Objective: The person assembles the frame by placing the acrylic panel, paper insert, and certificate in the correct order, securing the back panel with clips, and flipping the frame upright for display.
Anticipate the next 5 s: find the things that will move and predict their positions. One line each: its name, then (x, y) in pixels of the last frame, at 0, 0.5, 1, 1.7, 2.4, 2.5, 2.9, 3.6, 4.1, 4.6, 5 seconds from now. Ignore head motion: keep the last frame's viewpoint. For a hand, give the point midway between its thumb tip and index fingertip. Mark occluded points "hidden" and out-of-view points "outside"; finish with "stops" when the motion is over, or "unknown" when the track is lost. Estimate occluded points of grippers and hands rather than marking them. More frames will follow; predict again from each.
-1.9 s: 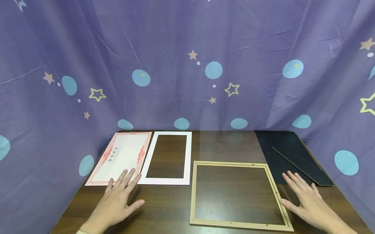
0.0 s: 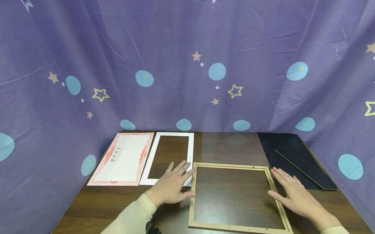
left hand: (191, 181) (204, 159) (208, 162) (206, 161) (205, 159) (205, 159) (204, 160) (202, 158) (201, 154) (196, 152) (196, 153)
right hand: (265, 181) (256, 158) (252, 159) (247, 158) stops

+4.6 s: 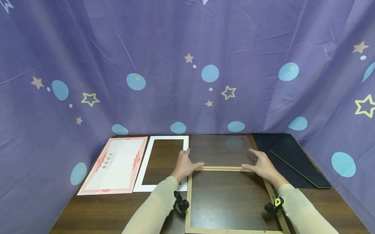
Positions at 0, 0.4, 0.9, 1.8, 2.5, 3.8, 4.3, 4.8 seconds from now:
clear acrylic sheet: (221, 151) (221, 151) (222, 152) (225, 151) (231, 176) (226, 161) (227, 169) (228, 173)
left hand: (191, 155) (191, 156) (192, 159) (188, 162) (191, 190) (191, 173) (190, 181) (189, 185)
right hand: (242, 158) (241, 158) (243, 159) (252, 161) (257, 185) (249, 169) (254, 175) (256, 183)

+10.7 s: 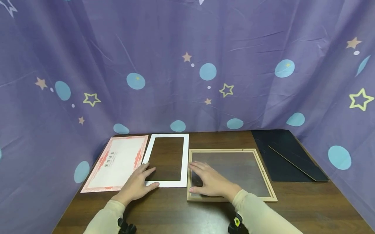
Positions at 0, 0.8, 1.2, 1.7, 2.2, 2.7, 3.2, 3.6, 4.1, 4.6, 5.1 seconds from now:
white paper mat border: (166, 159) (165, 161) (165, 168) (165, 169) (164, 167) (166, 164) (174, 163) (179, 159) (184, 154) (195, 153) (199, 154)
left hand: (153, 176) (145, 177) (142, 187) (151, 198) (151, 197) (158, 193) (171, 191) (178, 194) (186, 188) (185, 188) (194, 183)
right hand: (185, 177) (175, 185) (171, 197) (171, 199) (171, 194) (182, 177) (192, 172) (197, 169) (203, 165) (216, 167) (217, 165)

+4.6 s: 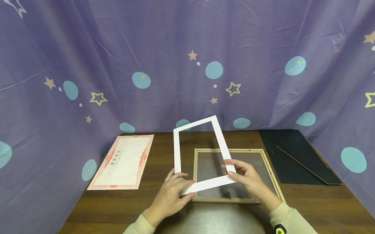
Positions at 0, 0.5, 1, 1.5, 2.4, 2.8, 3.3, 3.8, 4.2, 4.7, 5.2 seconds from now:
white paper mat border: (201, 153) (205, 154) (208, 154) (202, 156) (205, 158) (206, 159) (225, 170) (235, 166) (234, 168) (234, 170) (234, 171)
left hand: (190, 189) (200, 184) (192, 174) (180, 165) (167, 161) (166, 161) (184, 165) (198, 163) (198, 165) (198, 168) (199, 171)
right hand: (222, 168) (223, 166) (214, 160) (211, 149) (217, 150) (235, 152) (251, 156) (258, 153) (256, 154) (256, 156) (255, 161)

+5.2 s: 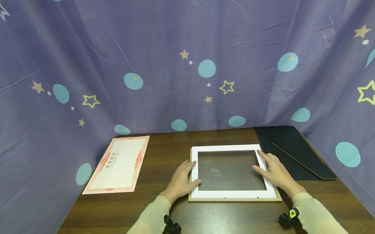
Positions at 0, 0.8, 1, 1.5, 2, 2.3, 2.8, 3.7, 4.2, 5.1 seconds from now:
wooden picture frame: (230, 174) (210, 177) (204, 178) stops
clear acrylic sheet: (230, 173) (209, 176) (204, 177) stops
white paper mat border: (230, 170) (209, 174) (203, 175) stops
red-bordered certificate: (118, 163) (118, 163) (118, 163) (118, 163) (118, 163) (118, 163) (118, 163) (118, 163) (122, 166) (125, 168)
left hand: (194, 171) (175, 175) (169, 176) (168, 179) stops
right hand: (251, 159) (233, 164) (228, 165) (229, 168) (229, 176) stops

